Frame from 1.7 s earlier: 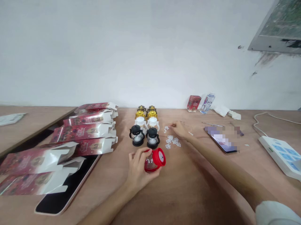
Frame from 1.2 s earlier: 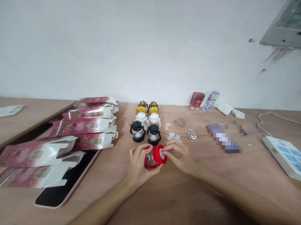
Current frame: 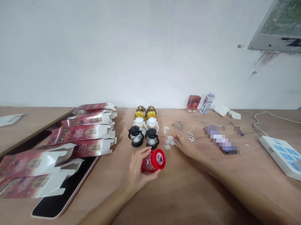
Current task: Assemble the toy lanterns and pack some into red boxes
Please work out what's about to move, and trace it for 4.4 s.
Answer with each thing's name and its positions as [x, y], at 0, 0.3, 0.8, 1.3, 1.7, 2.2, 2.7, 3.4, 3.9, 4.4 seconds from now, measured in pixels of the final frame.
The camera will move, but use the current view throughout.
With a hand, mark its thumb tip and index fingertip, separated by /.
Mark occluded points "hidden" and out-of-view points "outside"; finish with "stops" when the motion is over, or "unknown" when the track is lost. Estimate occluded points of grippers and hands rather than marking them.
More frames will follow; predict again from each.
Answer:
red toy lantern: [153, 161] [153, 160] [157, 164] [158, 164] [157, 163] [158, 164] [165, 159] [136, 156] [136, 147] [138, 150]
left hand: [158, 167]/[151, 153] [157, 165]/[152, 151] [157, 169]/[156, 155] [160, 171]/[158, 155] [159, 169]/[157, 155] [160, 169]/[157, 155] [160, 163]/[164, 151] [135, 162]/[142, 160] [132, 157]/[146, 162] [156, 194]/[171, 182]
right hand: [174, 137]/[175, 141] [166, 155]/[164, 155] [164, 164]/[163, 165] [165, 165]/[165, 166] [166, 163]/[162, 165] [166, 163]/[166, 165] [165, 157]/[164, 160] [192, 144]/[188, 145] [191, 136]/[188, 139] [191, 113]/[189, 112]

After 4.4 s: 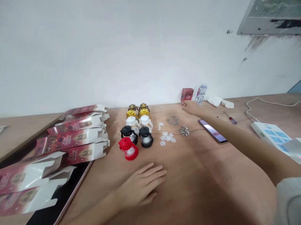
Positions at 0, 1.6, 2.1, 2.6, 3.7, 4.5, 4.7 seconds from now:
red printed lantern box: [187, 95] [160, 157] [162, 159] [164, 159] [130, 105] [128, 112] [128, 113]
left hand: [153, 192]/[166, 178] [148, 157]/[150, 152] [149, 162]/[148, 153] [159, 174]/[151, 157] [146, 115]/[137, 97] [146, 123]/[158, 116] [146, 126]/[159, 119]
right hand: [183, 107]/[182, 106] [185, 143]/[178, 139] [177, 155]/[176, 155] [176, 155]/[175, 154] [164, 132]/[160, 125] [164, 120]/[153, 104] [164, 122]/[148, 114]

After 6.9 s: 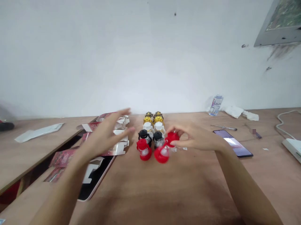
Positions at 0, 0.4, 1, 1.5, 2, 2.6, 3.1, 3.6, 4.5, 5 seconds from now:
red toy lantern: [166, 148] [166, 119] [159, 121] [157, 118] [165, 124] [150, 121] [161, 123] [155, 119] [156, 122] [157, 122]
left hand: [133, 127]/[130, 111] [162, 125]/[158, 115] [152, 114]/[151, 124] [154, 115]/[148, 120] [162, 121]/[157, 126] [155, 120]/[146, 110] [162, 126]/[162, 116] [155, 122]/[154, 113] [159, 126]/[158, 115] [159, 125]/[160, 115]
right hand: [173, 144]/[168, 138] [190, 111]/[182, 113] [182, 106]/[182, 120] [183, 108]/[180, 115] [184, 110]/[180, 118] [188, 127]/[188, 129] [169, 118]/[170, 119] [177, 113]/[176, 117] [165, 123]/[163, 122] [166, 126]/[159, 125]

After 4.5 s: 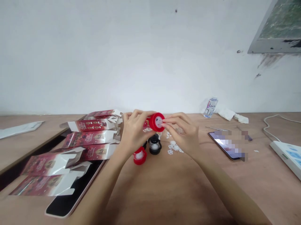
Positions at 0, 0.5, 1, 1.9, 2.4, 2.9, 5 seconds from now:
red toy lantern: [154, 122] [155, 123] [160, 124] [158, 123] [161, 125] [159, 126] [156, 134]
left hand: [157, 127]/[156, 115] [157, 126]/[158, 116] [162, 128]/[160, 117] [159, 127]/[160, 116] [163, 128]/[163, 119] [163, 130]/[161, 117] [163, 145]/[173, 144]
right hand: [165, 124]/[162, 124] [165, 127]/[157, 127] [176, 120]/[172, 122] [172, 118]/[173, 121] [169, 123]/[168, 126] [169, 126]/[165, 126] unknown

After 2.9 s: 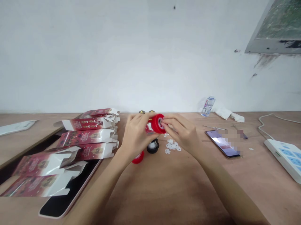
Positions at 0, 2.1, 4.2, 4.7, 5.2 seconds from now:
red toy lantern: [156, 124] [153, 133] [152, 153] [152, 153] [157, 162]
left hand: [160, 128]/[158, 116] [160, 144]/[170, 143] unknown

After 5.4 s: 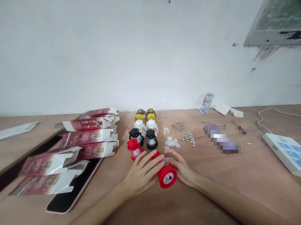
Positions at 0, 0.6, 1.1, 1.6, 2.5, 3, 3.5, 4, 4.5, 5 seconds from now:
red toy lantern: [163, 171] [159, 161] [161, 160] [159, 157] [161, 159] stops
left hand: [155, 175]/[165, 166] [165, 168]/[160, 154] [166, 166]/[161, 153] [164, 163]/[161, 152] stops
right hand: [165, 160]/[165, 156] [194, 144]/[196, 146] [188, 148]/[187, 147] [168, 157]/[161, 157] [196, 142]/[195, 144] [189, 143]/[190, 145] [170, 162]/[165, 163] [189, 140]/[188, 141] [184, 140]/[183, 141] [179, 139]/[180, 141]

